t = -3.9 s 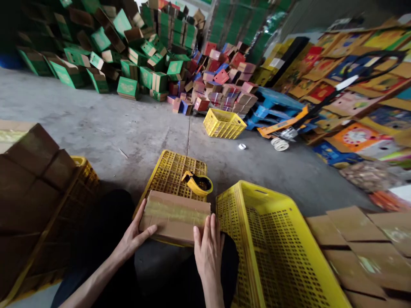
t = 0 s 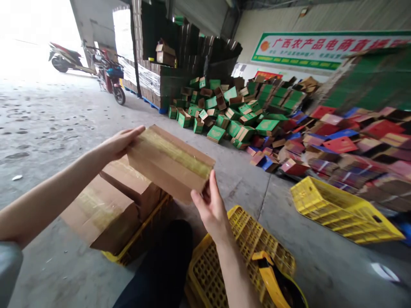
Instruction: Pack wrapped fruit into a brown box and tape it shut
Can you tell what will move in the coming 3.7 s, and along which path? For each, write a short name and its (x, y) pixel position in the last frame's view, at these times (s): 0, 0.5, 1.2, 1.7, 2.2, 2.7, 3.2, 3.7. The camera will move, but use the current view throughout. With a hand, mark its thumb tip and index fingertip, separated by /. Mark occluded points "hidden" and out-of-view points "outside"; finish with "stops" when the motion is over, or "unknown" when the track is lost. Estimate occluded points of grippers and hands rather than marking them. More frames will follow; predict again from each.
taped brown cardboard box: (170, 163) (149, 137) (151, 141) (173, 154) (200, 170) stops
large open yellow plastic crate: hidden hidden hidden hidden hidden outside outside (267, 202)
right hand: (195, 190)/(212, 171) (164, 149)/(179, 140) (164, 154)/(179, 144) (198, 210)/(205, 199) outside unknown

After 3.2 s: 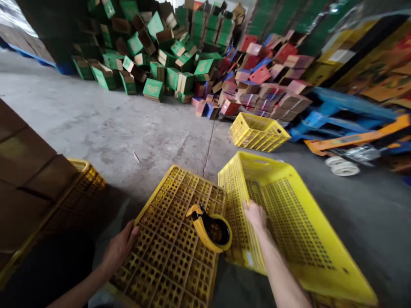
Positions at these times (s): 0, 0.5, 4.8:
large open yellow plastic crate: (283, 221) (192, 141) (150, 148)
left hand: (135, 227)/(138, 223) (139, 223)/(140, 214) outside
right hand: (245, 202)/(246, 206) (175, 145)/(177, 143) unknown

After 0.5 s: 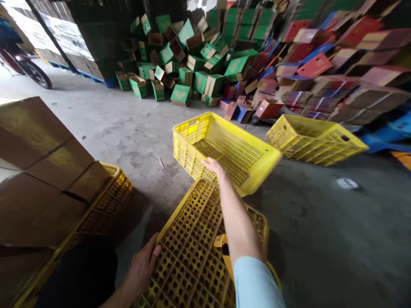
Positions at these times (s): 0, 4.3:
large open yellow plastic crate: (223, 154) (175, 159)
left hand: (159, 246)/(161, 233) (15, 155)/outside

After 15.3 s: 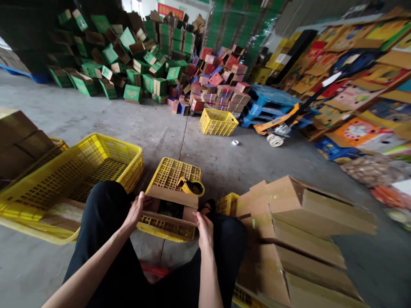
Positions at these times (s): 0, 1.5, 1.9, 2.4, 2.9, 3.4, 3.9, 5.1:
left hand: (142, 192)/(150, 195) (171, 264)/(169, 232) (172, 267)/(167, 235) (165, 262)/(167, 235) (169, 228)/(171, 213) (169, 211)/(167, 207) (147, 199)/(148, 192) (158, 210)/(154, 194)

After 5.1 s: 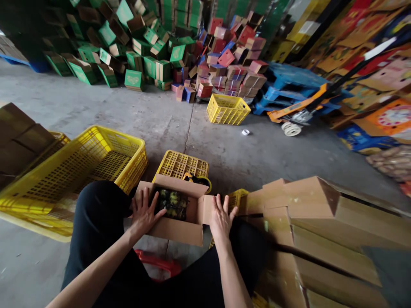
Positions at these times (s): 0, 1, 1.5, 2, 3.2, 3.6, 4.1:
plastic-wrapped pack of green fruit: (170, 204) (167, 209) (171, 208) (174, 209) (185, 220) (172, 206) (175, 210)
left hand: (163, 208)/(157, 192) (161, 206)/(157, 194) (169, 210)/(172, 196) (169, 213)/(172, 207) (176, 200)/(173, 197) (170, 185)/(171, 196) (171, 188)/(174, 197)
right hand: (216, 210)/(212, 197) (183, 207)/(181, 196) (174, 209)/(175, 195) (195, 211)/(193, 210) (191, 206)/(187, 200) (179, 207)/(182, 200) (195, 203)/(193, 203)

